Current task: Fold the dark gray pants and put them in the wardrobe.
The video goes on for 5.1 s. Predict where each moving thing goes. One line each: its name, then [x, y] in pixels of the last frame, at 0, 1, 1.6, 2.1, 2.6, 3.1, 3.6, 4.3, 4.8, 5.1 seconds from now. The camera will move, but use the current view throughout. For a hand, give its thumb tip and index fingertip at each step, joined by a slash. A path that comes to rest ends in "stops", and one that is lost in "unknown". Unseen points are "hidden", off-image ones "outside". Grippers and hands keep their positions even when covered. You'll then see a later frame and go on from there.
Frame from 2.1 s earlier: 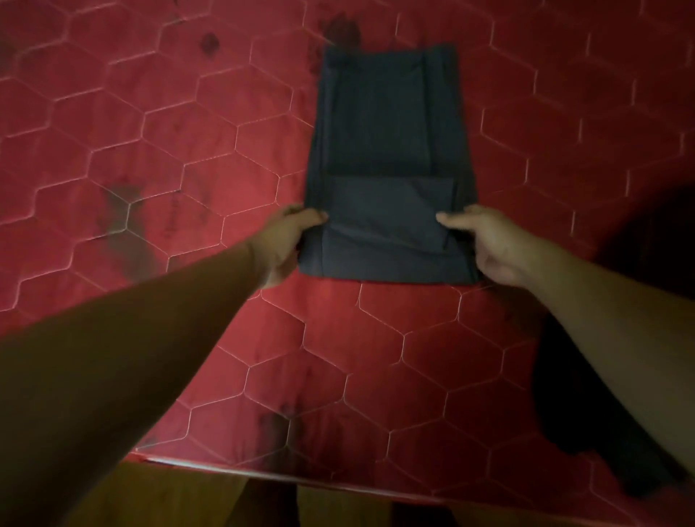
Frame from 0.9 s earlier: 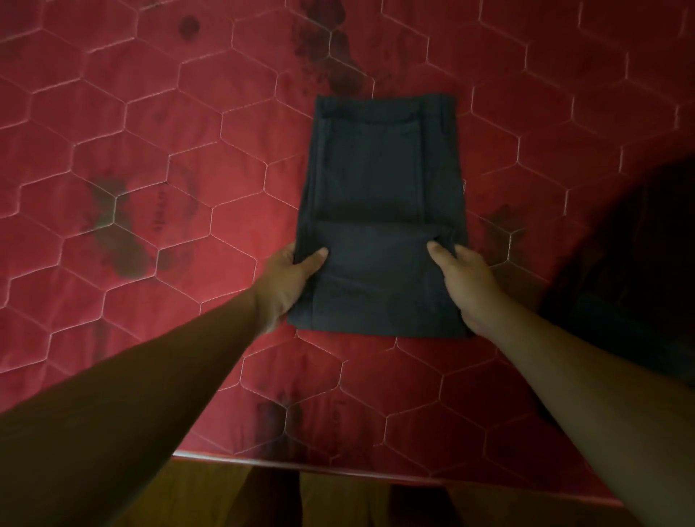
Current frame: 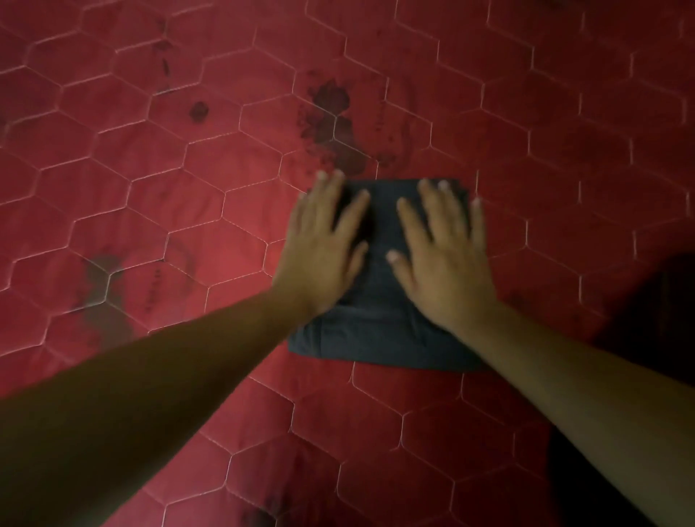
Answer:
dark gray pants: [382, 272] [385, 271] [392, 276] [379, 423] [418, 149] [392, 271] [388, 270] [392, 268] [393, 274] [385, 306]
left hand: [359, 241]/[356, 191] [343, 309]/[331, 257] [373, 234]/[367, 182] [341, 356]/[339, 337] [330, 197]/[333, 156] [355, 305]/[354, 265] [367, 253]/[351, 215] [355, 298]/[348, 253] [331, 254]/[324, 223] [333, 303]/[338, 258]
right hand: [396, 251]/[410, 200] [415, 313]/[442, 259] [396, 232]/[422, 183] [414, 373]/[420, 350] [487, 196]/[510, 134] [391, 323]/[401, 288] [401, 267]/[413, 237] [387, 321]/[402, 273] [442, 274]/[448, 251] [421, 312]/[414, 282]

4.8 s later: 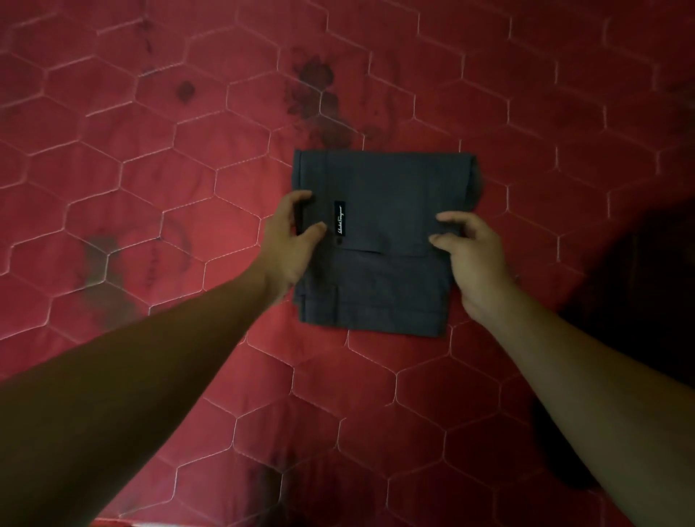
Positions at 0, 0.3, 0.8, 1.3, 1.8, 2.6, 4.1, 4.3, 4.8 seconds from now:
dark gray pants: [382, 241] [376, 271] [362, 328] hidden hidden hidden hidden hidden hidden
left hand: [323, 224]/[314, 195] [326, 270]/[329, 227] [286, 341]/[297, 268] unknown
right hand: [428, 238]/[434, 216] [410, 275]/[403, 247] [402, 356]/[390, 284] unknown

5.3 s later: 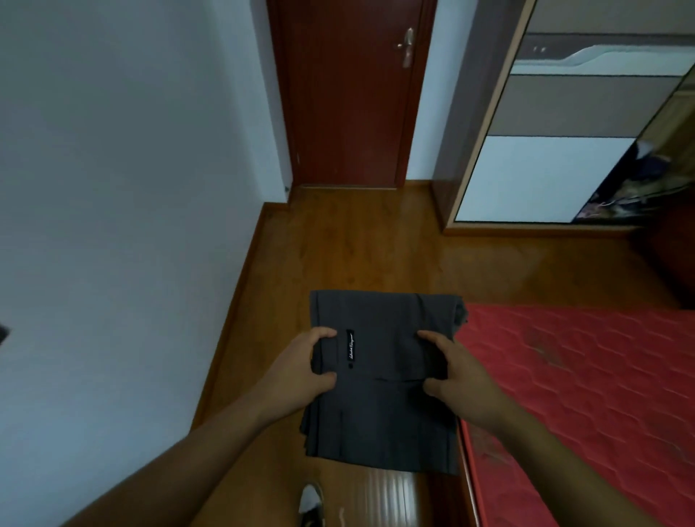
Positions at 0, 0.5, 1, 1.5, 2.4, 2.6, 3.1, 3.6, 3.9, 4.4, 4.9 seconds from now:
dark gray pants: [383, 378] [413, 236] [466, 166] [521, 131] [666, 123] [694, 120] outside outside outside outside outside
left hand: [338, 372]/[337, 330] [384, 223]/[389, 200] [443, 152]/[449, 138] [507, 115]/[519, 106] [653, 106]/[670, 99] [681, 103]/outside outside outside outside outside [686, 57]/[686, 54]
right hand: [423, 387]/[418, 333] [441, 240]/[444, 212] [490, 168]/[496, 150] [538, 133]/[553, 123] [686, 121]/outside outside outside outside outside outside outside

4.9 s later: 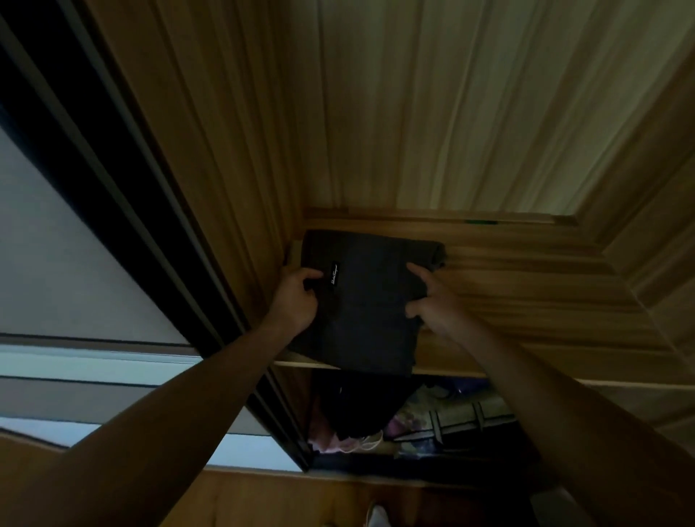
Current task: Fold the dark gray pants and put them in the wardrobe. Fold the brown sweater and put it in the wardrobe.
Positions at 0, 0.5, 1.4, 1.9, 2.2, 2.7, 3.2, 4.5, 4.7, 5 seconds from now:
dark gray pants: [364, 301] [353, 286] [344, 293] [345, 291] [343, 292] [348, 283] [348, 283] hidden hidden hidden
left hand: [303, 296]/[318, 281] [296, 296]/[302, 277] [326, 278]/[309, 261] [331, 273]/[313, 255] [331, 279]/[320, 255] [332, 298]/[311, 283] [309, 360]/[308, 338] outside outside outside
right hand: [404, 314]/[405, 265] [391, 295]/[386, 258] [345, 276]/[358, 252] [348, 273]/[358, 254] [345, 282]/[356, 260] [351, 311]/[357, 288] [351, 342]/[347, 330] outside outside outside

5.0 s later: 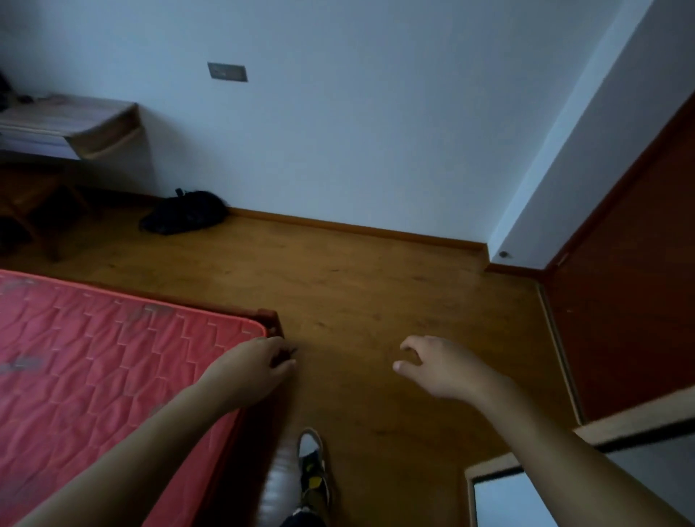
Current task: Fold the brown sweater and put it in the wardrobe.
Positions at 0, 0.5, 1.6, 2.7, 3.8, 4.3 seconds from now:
left hand: [294, 361]/[288, 347] [269, 222]/[264, 217] [200, 144]/[188, 149] [24, 106]/[15, 115] outside outside
right hand: [391, 360]/[398, 342] [334, 209]/[339, 206] [235, 120]/[231, 123] [44, 88]/[39, 94] outside outside

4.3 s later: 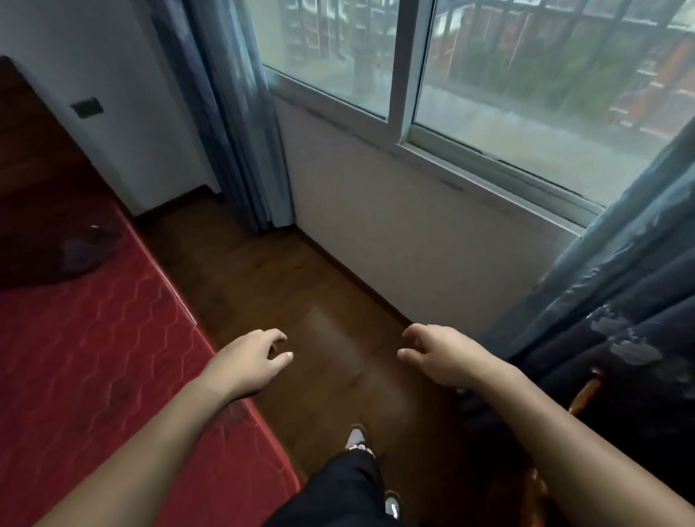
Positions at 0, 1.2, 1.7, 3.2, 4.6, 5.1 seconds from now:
brown sweater: [52, 250] [52, 250] [52, 250] [40, 239] outside outside
left hand: [293, 351]/[286, 337] [129, 188]/[123, 191] [92, 148]/[85, 155] [7, 214]/[11, 226] outside outside
right hand: [398, 349]/[405, 338] [173, 161]/[175, 164] [124, 119]/[124, 124] [16, 196]/[16, 202] outside outside

